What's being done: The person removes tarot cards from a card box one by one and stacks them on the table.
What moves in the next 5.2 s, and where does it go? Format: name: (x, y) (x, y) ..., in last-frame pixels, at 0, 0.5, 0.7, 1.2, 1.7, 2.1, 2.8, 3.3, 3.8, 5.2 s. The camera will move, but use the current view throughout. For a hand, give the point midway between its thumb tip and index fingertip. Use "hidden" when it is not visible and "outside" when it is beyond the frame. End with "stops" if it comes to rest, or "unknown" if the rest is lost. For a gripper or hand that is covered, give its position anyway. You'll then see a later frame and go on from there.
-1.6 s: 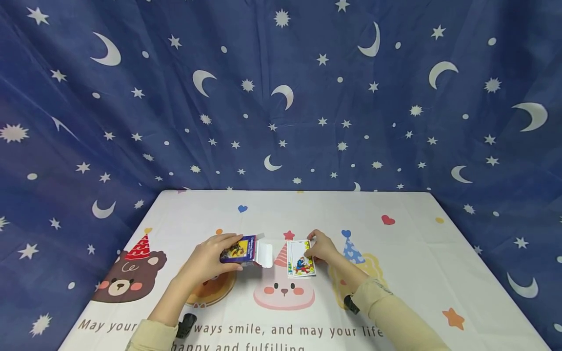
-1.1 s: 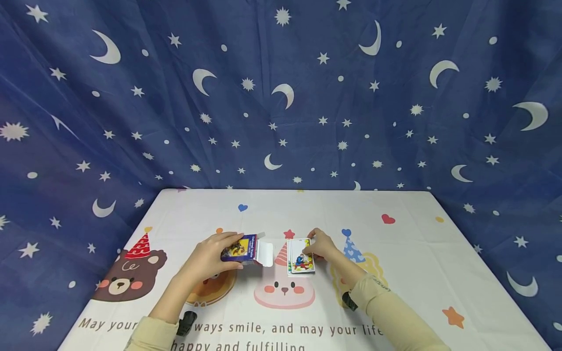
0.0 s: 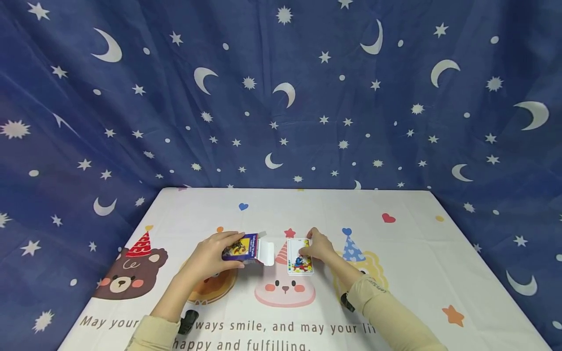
right hand: (303, 245) (314, 244) (314, 244) (311, 244) (298, 240) (291, 242) (296, 243) (310, 237) (311, 237) (313, 249)

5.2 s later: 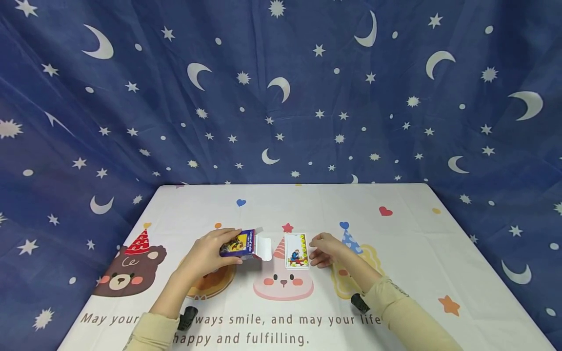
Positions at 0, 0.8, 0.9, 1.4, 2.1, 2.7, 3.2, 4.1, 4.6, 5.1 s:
purple tarot card box: hidden (242, 242) (244, 242) (249, 239) (254, 235) (257, 237) (257, 240) (251, 238) (250, 237) (243, 238)
right hand: (310, 244) (303, 235) (301, 234) (291, 232) (277, 234) (275, 236) (274, 242) (280, 238) (288, 234) (298, 231)

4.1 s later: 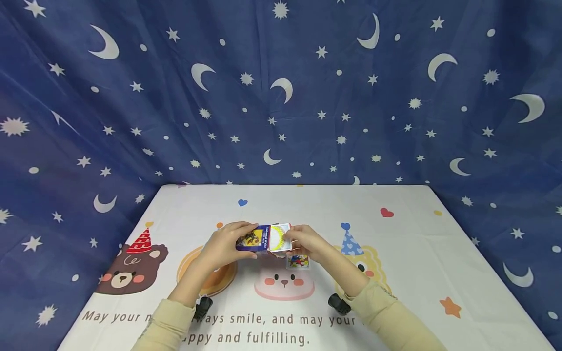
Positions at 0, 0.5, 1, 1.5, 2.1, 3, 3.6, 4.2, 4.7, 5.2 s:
purple tarot card box: (253, 238) (251, 237) (245, 238) (240, 239) stops
tarot card with yellow rainbow: (278, 237) (283, 235) (286, 234) (297, 244) (300, 246) (303, 247) (303, 248) (300, 249) stops
left hand: (257, 240) (255, 239) (248, 240) (243, 241) stops
right hand: (282, 238) (289, 234) (299, 231) (305, 232) (305, 230) (307, 231) (310, 236) stops

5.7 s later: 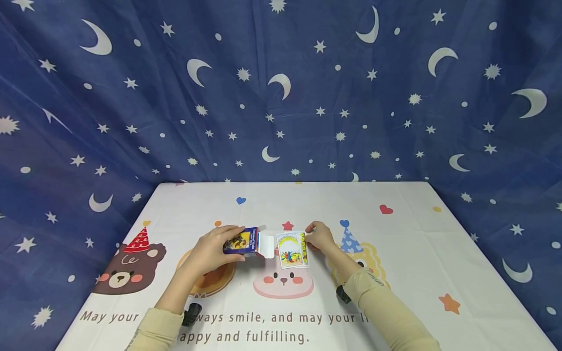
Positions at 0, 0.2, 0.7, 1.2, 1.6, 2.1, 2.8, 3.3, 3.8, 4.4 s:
tarot card with yellow rainbow: (291, 250) (291, 250) (290, 249) (290, 249) (289, 248) (292, 240) (300, 241) (305, 245) (298, 243) (299, 245)
right hand: (305, 236) (303, 235) (293, 233) (279, 241) (280, 240) (284, 223) (304, 231) (311, 233) (306, 234) (306, 236)

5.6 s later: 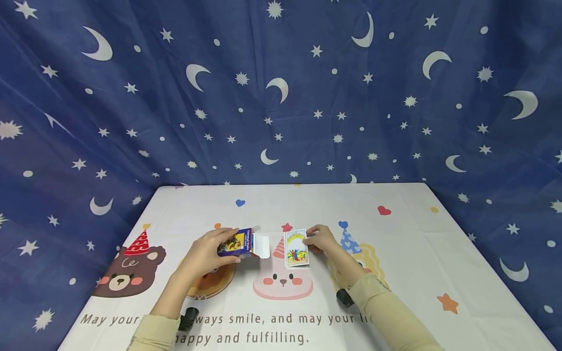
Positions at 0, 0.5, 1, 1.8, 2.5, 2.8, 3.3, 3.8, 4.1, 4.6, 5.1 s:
right hand: (304, 238) (304, 239) (303, 239) (282, 232) (281, 233) (284, 233) (286, 232) (295, 246) (295, 249) unknown

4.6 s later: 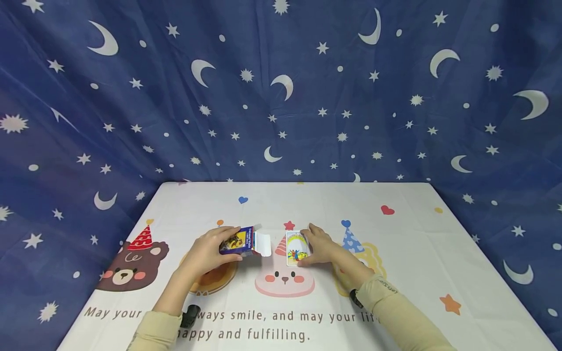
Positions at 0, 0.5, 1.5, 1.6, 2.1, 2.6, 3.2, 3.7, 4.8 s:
purple tarot card box: (237, 241) (239, 240) (254, 236) (255, 236) (257, 234) (258, 236) (258, 235) (252, 235) (248, 238)

